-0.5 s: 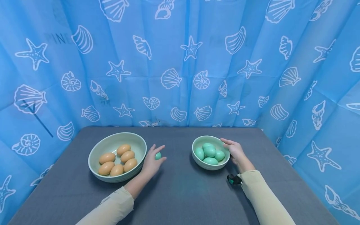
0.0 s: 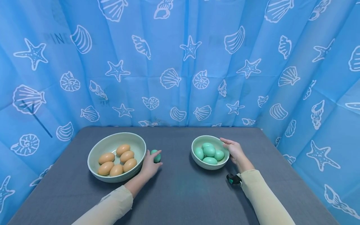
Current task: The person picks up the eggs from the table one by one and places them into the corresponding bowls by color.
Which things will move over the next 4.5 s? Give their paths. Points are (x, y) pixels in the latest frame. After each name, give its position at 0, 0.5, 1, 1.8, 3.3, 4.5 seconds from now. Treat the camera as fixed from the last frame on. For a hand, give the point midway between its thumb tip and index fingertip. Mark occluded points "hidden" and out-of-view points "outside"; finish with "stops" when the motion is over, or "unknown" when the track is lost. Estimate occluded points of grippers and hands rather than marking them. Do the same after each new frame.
green egg: (156, 156) (157, 155) (160, 157) (165, 157) (186, 152) (205, 153)
left hand: (165, 156) (164, 155) (166, 156) (172, 156) (194, 151) (211, 152)

